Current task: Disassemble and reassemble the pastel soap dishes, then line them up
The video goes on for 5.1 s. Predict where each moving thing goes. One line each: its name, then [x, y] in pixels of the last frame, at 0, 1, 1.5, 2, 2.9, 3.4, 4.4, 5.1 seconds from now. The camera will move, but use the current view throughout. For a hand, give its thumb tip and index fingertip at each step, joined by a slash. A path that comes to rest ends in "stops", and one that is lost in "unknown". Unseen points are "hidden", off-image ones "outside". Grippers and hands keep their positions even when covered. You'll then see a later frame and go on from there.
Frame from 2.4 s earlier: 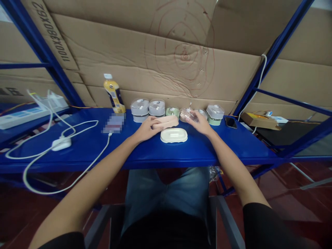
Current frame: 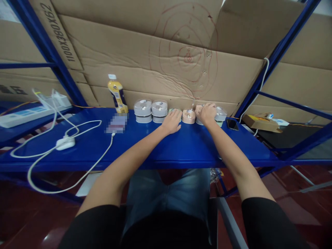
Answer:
green soap dish: [174, 113] [175, 132] [179, 134] [168, 126] [178, 134] [175, 128] [179, 117] [179, 117]
grey soap dish: [159, 108] [159, 108] [159, 108] [159, 108] [159, 108] [159, 108] [162, 108] [178, 132]
left hand: [179, 126]/[182, 114] [174, 144]/[173, 121] [175, 141]/[177, 135] [166, 130]/[164, 125] [176, 146]/[175, 122] [172, 135]/[171, 124] [164, 119]/[169, 107] [174, 143]/[178, 126]

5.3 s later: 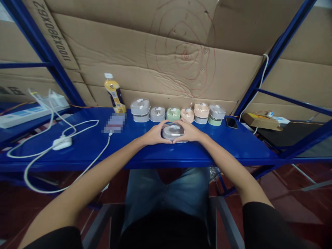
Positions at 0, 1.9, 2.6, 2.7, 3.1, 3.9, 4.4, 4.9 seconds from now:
grey soap dish: [173, 131] [173, 132] [184, 103] [186, 106] [188, 109] stops
grey soap dish: [158, 114] [158, 114] [158, 114] [158, 114] [158, 114] [175, 132] [176, 134] [164, 125]
left hand: [172, 144]/[171, 121] [172, 144]/[172, 122] [190, 110]/[178, 101] [192, 111]/[181, 102] [180, 104]/[174, 103] [175, 141]/[172, 127] [174, 142]/[176, 129] [164, 129]/[163, 127]
right hand: [173, 143]/[171, 123] [172, 141]/[167, 126] [206, 103]/[200, 105] [205, 103]/[199, 106] [210, 101]/[202, 107] [177, 138]/[174, 119] [183, 125]/[184, 118] [188, 130]/[189, 121]

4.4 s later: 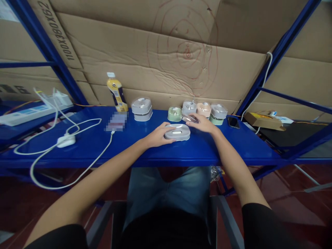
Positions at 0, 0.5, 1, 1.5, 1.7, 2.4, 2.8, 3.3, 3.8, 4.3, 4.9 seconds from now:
grey soap dish: [177, 132] [166, 123] [177, 129] [177, 131] [177, 132] [158, 125] [160, 113] stops
grey soap dish: [141, 106] [141, 106] [141, 106] [141, 106] [141, 106] [141, 106] [141, 106] [144, 103] [176, 129] [178, 130] [165, 122]
left hand: [176, 141]/[177, 128] [166, 128]/[164, 125] [177, 139]/[173, 119] [177, 143]/[176, 120] [177, 143]/[177, 122] [161, 134]/[150, 120] [159, 116]/[158, 111] [152, 108]/[141, 98] [176, 142]/[177, 117] [175, 137]/[177, 132] [163, 128]/[163, 120]
right hand: [185, 124]/[186, 117] [189, 129]/[190, 120] [179, 137]/[175, 120] [176, 139]/[171, 124] [175, 139]/[171, 124] [171, 133]/[171, 122] [172, 132]/[173, 123] [174, 130]/[174, 122] [173, 140]/[171, 117] [187, 118]/[190, 111] [186, 124]/[189, 115]

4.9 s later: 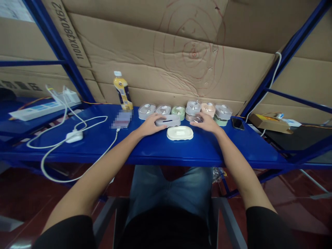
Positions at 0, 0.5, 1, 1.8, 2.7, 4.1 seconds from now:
grey soap dish: [169, 121] [180, 128] [179, 127] [175, 116] [179, 106] [179, 106]
grey soap dish: [147, 111] [147, 111] [147, 111] [147, 111] [148, 111] [182, 130]
left hand: [167, 127]/[167, 120] [179, 139]/[179, 117] [179, 137]/[178, 118] [174, 125]/[167, 109] [158, 106]/[155, 102] [178, 136]/[178, 132]
right hand: [190, 124]/[193, 115] [177, 138]/[174, 121] [177, 137]/[174, 119] [186, 121]/[187, 109] [200, 107]/[195, 113] [192, 119]/[195, 113]

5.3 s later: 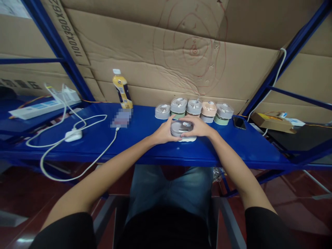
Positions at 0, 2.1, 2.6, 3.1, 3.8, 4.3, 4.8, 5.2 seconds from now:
pink soap dish: [209, 109] [209, 109] [200, 107] [193, 106] stops
green soap dish: [178, 115] [178, 115] [169, 116] [162, 116] stops
grey soap dish: [194, 107] [194, 107] [185, 105] [178, 105] stops
grey soap dish: [162, 111] [162, 111] [155, 115] [146, 115] stops
grey soap dish: [178, 105] [178, 105] [170, 105] [162, 104] stops
grey soap dish: [182, 128] [163, 104] [154, 104] [151, 104] [146, 103] stops
grey soap dish: [225, 110] hidden [213, 109] [207, 107] [190, 113] [179, 128] [181, 128] [168, 123]
green soap dish: [222, 120] hidden [213, 119] [206, 116] stops
pink soap dish: [193, 116] [193, 116] [184, 116] [178, 116] stops
grey soap dish: [207, 119] [207, 119] [198, 117] [192, 117] stops
left hand: [181, 140]/[178, 114] [165, 101]/[157, 100] [151, 100]/[149, 102] unknown

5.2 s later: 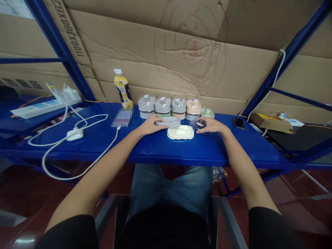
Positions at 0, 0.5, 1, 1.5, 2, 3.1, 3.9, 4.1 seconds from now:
grey soap dish: [168, 122] [180, 127] [181, 129] [181, 129] [188, 132] [220, 115] stops
green soap dish: [207, 113] [207, 113] [207, 113] [207, 113] [207, 113] [206, 115] [173, 128] [173, 128]
left hand: [167, 126]/[165, 125] [181, 136]/[178, 116] [182, 140]/[179, 119] [181, 140]/[178, 119] [180, 140]/[178, 122] [166, 129]/[167, 130] [175, 137]/[175, 117] [174, 139]/[174, 118]
right hand: [196, 133]/[195, 122] [185, 132]/[181, 116] [180, 138]/[176, 121] [179, 139]/[175, 122] [190, 143]/[187, 124] [208, 124]/[208, 111] [175, 140]/[174, 122] [176, 138]/[171, 119]

